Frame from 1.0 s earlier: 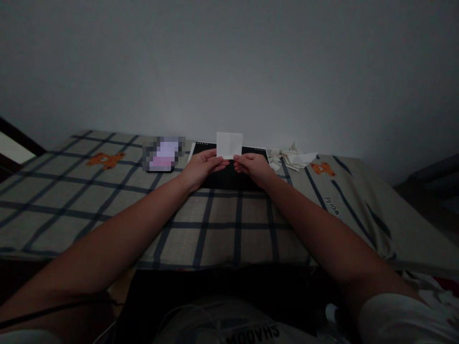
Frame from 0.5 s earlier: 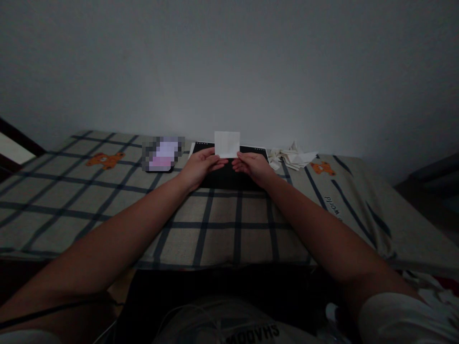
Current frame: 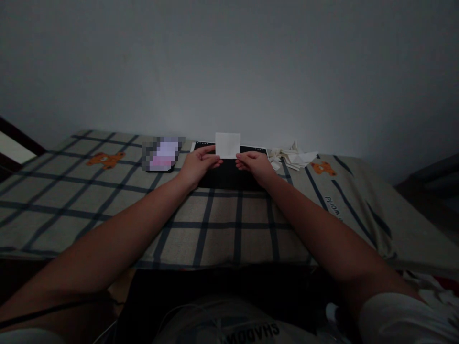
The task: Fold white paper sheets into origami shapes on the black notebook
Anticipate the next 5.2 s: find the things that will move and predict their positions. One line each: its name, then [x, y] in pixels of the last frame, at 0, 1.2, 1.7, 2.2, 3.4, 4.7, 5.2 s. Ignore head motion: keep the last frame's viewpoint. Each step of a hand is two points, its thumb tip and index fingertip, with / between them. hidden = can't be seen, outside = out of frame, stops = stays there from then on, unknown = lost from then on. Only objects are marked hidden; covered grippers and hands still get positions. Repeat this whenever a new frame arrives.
white paper sheet: [228, 145] [228, 143] [229, 147] [230, 155] [226, 152] [233, 155] [230, 157]
left hand: [221, 159]/[220, 148] [222, 157]/[218, 151] [221, 156]/[219, 159] [224, 155]/[220, 157] [216, 150]/[212, 149] [222, 152]/[219, 154] [222, 156]/[219, 156]
right hand: [233, 154]/[235, 158] [234, 153]/[241, 152] [237, 153]/[241, 154] [239, 150]/[244, 149] [237, 154]/[234, 154] [243, 153]/[240, 154] [239, 153]/[237, 154]

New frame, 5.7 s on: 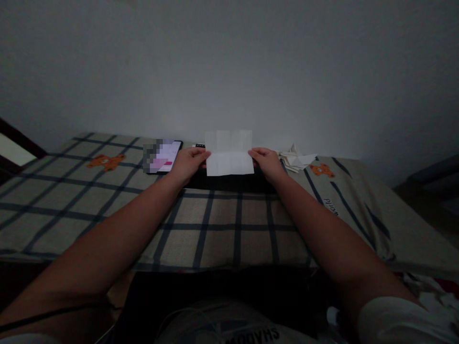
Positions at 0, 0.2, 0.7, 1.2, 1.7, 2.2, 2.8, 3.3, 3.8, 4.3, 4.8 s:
white paper sheet: [229, 153] [230, 154] [231, 162] [231, 166] [220, 183] [216, 173] [217, 177] [220, 183] [219, 189] [223, 183] [230, 174]
left hand: [211, 153]/[210, 156] [212, 154]/[210, 153] [211, 153]/[212, 155] [216, 163]/[217, 153] [227, 165]/[225, 171] [220, 158]/[217, 164] [221, 162]/[220, 166] [224, 166]/[224, 171] [229, 169]/[225, 173] [227, 169]/[224, 173] [223, 168]/[219, 172]
right hand: [247, 151]/[248, 153] [248, 153]/[249, 152] [248, 151]/[246, 153] [244, 158]/[246, 151] [232, 166]/[231, 156] [232, 162]/[235, 163] [231, 164]/[232, 164] [230, 163]/[230, 165] [228, 168]/[229, 170] [233, 159]/[232, 164] [241, 152]/[240, 159]

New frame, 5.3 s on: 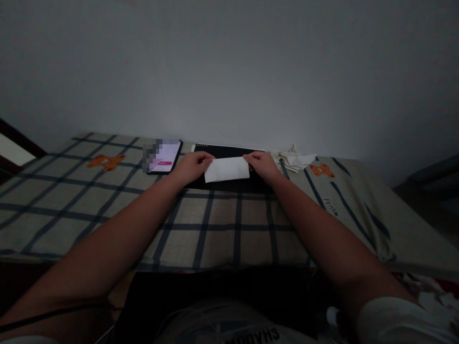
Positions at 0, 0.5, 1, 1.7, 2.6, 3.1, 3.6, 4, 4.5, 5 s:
white paper sheet: [227, 169] [228, 171] [227, 172] [227, 174] [224, 173] [219, 174] stops
left hand: [212, 160]/[215, 161] [222, 181]/[226, 172] [220, 180]/[224, 173] [215, 174]/[218, 176] [225, 171]/[224, 166] [223, 174]/[224, 165] [223, 175]/[224, 165] [224, 175]/[223, 163] [225, 176]/[223, 163] [227, 181]/[224, 163]
right hand: [243, 156]/[243, 162] [243, 162]/[243, 165] [232, 183]/[229, 175] [237, 176]/[236, 180] [233, 174]/[234, 176] [226, 180]/[227, 181] [230, 177]/[228, 179] [232, 177]/[227, 174] stops

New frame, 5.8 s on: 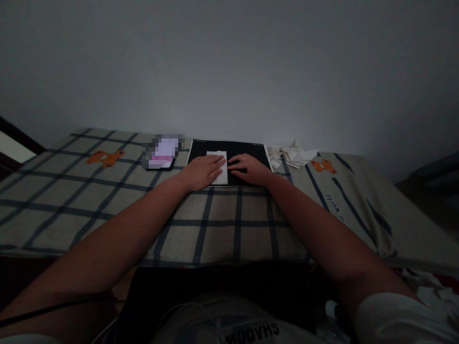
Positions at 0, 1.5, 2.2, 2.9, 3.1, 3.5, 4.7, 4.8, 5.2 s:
left hand: [222, 170]/[225, 161] [223, 172]/[228, 161] [223, 176]/[226, 161] [223, 176]/[227, 161] [223, 179]/[229, 164] [224, 179]/[231, 165] [218, 176]/[225, 171] [222, 175]/[223, 172] [220, 170]/[220, 171]
right hand: [232, 173]/[225, 171] [233, 170]/[229, 168] [231, 173]/[225, 170] [233, 169]/[228, 164] [235, 166]/[226, 157] [235, 168]/[226, 156] [238, 165]/[235, 167] [238, 165]/[236, 167] [239, 168]/[238, 170]

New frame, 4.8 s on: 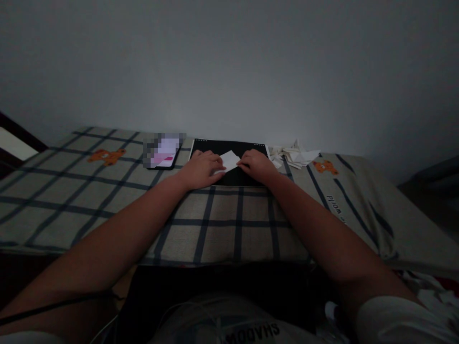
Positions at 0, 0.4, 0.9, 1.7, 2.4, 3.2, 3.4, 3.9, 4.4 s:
left hand: [223, 174]/[224, 171] [221, 170]/[222, 171] [220, 169]/[222, 170] [221, 168]/[219, 170] [225, 166]/[223, 165] stops

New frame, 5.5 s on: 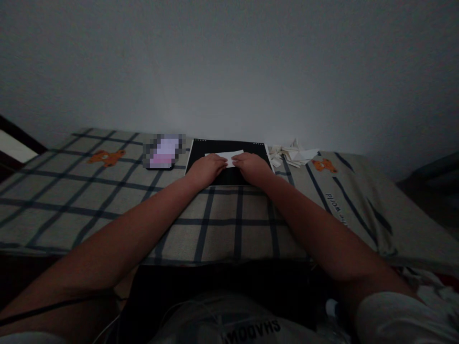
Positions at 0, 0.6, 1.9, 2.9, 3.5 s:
white paper sheet: [225, 160] [225, 160] [226, 159] [227, 159] [230, 169]
left hand: [225, 167]/[227, 167] [223, 166]/[222, 167] [220, 167]/[214, 163] [213, 150]/[218, 145] [225, 178]/[229, 170]
right hand: [237, 165]/[232, 164] [237, 167]/[230, 162] [237, 167]/[231, 165] [243, 150]/[236, 138] [239, 164]/[235, 160]

